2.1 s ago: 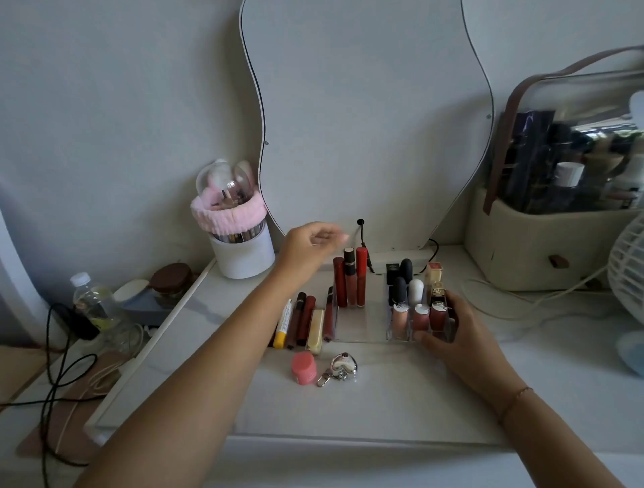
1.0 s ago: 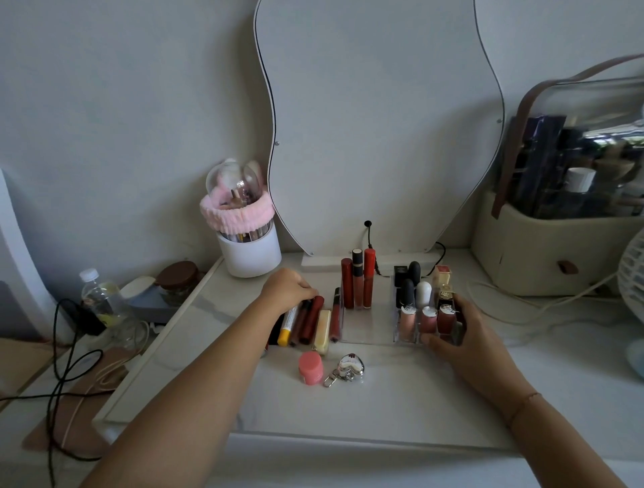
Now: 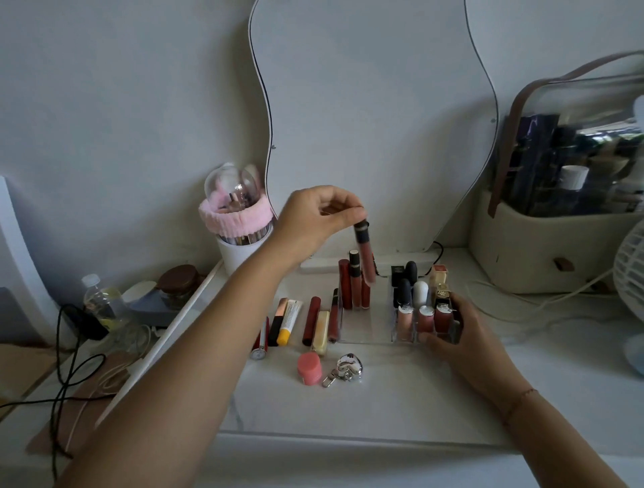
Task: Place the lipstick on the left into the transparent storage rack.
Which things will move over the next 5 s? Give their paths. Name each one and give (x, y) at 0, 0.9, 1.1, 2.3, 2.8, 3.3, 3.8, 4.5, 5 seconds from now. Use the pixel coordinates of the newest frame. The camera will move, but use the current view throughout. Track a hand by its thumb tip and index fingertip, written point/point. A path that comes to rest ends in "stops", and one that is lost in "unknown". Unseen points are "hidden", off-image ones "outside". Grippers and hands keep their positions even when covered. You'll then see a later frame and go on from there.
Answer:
brown lip gloss with black cap: (365, 252) (381, 280) (380, 281) (375, 276) stops
rose lip gloss with black cap: (334, 315) (334, 315) (334, 315) (334, 315) (334, 315) (331, 314) (329, 315) (344, 243) (383, 279)
left hand: (363, 213)/(361, 206) (386, 253)/(385, 246) (383, 252)/(383, 241) (357, 240)/(355, 233) (337, 287)/(335, 283) (335, 286)/(333, 286) (341, 288)/(338, 286) (341, 213)/(343, 199) (398, 255)/(398, 243)

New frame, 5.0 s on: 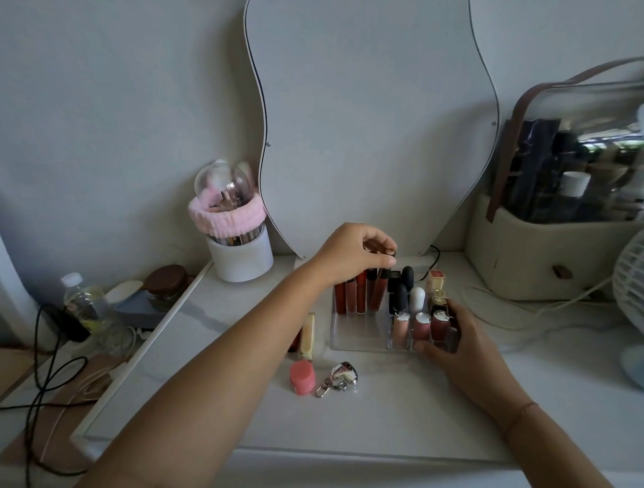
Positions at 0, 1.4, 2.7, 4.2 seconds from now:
dark red lip tint tube: (295, 343) (293, 330) (341, 297) (338, 303)
left hand: (396, 260)/(396, 248) (316, 308)/(307, 300) (351, 281)/(348, 262) (279, 309)/(269, 314)

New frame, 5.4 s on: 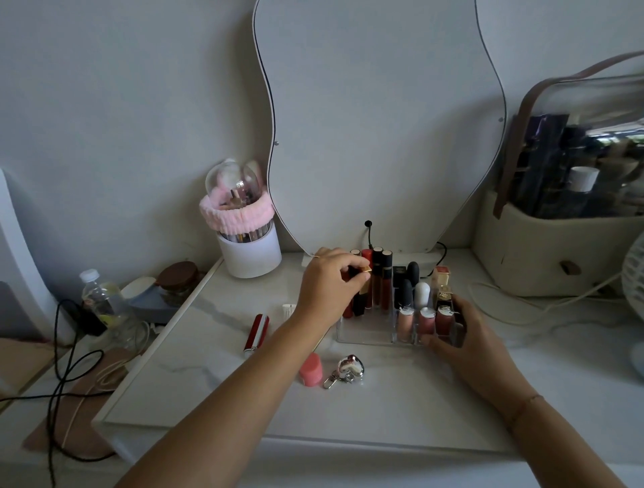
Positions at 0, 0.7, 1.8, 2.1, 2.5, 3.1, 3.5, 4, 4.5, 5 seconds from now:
white tube with yellow cap: (288, 311) (288, 311) (327, 262) (382, 285) (378, 289) stops
red and silver lipstick: (256, 335) (256, 335) (256, 335) (256, 335) (256, 335) (256, 335) (256, 335) (251, 341) (326, 292) (351, 305)
left hand: (366, 272)/(367, 263) (331, 266)/(328, 259) (333, 238)/(338, 234) (379, 265)/(379, 259) (376, 270)/(377, 266) (372, 272)/(368, 255) (365, 274)/(361, 259) (266, 317)/(248, 317) (332, 281)/(327, 272) (353, 299)/(341, 282)

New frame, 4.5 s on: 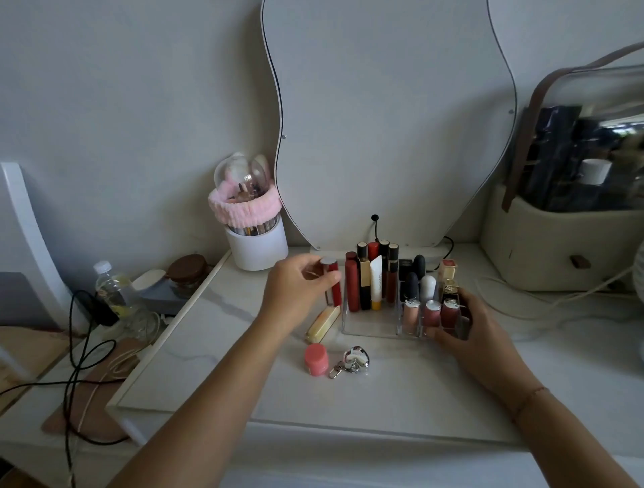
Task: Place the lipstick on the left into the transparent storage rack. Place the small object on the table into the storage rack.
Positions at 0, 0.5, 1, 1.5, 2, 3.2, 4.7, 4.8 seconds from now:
red and silver lipstick: (332, 282) (358, 295) (356, 298) (368, 298) stops
gold lipstick with red top: (323, 323) (323, 323) (323, 323) (329, 316) (370, 284) (395, 288) (388, 288) (388, 288)
small pink jar: (316, 359) (316, 359) (316, 359) (316, 359) (316, 359) hidden (341, 320) (369, 308)
left hand: (338, 273)/(333, 264) (359, 292)/(347, 274) (348, 289)/(332, 278) (334, 321)/(327, 319) (372, 283)/(365, 272) (394, 274)/(388, 272) (355, 336)/(347, 310) (382, 324)/(374, 294)

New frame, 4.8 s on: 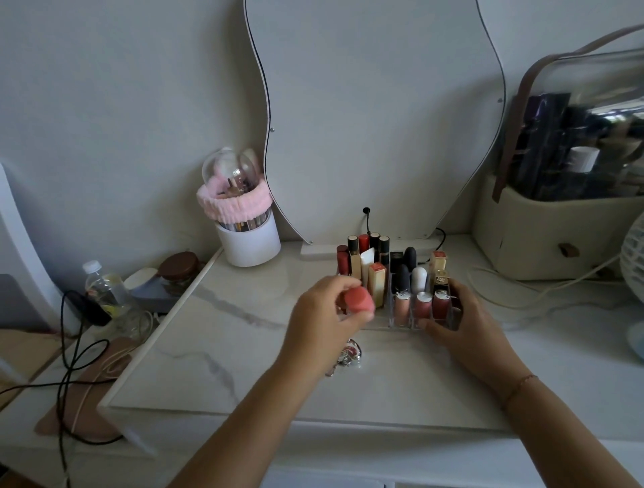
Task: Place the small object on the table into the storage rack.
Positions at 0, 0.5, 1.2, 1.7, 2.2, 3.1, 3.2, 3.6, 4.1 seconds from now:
small pink jar: (359, 301) (386, 299) (382, 304) (379, 308) stops
silver keychain charm: (349, 354) hidden hidden hidden (347, 351) (343, 276) (344, 280) (346, 272) (347, 299)
left hand: (373, 316)/(365, 286) (391, 303)/(382, 276) (387, 302)/(380, 279) (380, 308)/(379, 298) (359, 364)/(352, 340) (353, 283)/(343, 267) (352, 287)/(342, 272) (353, 278)/(341, 263) (357, 310)/(343, 293)

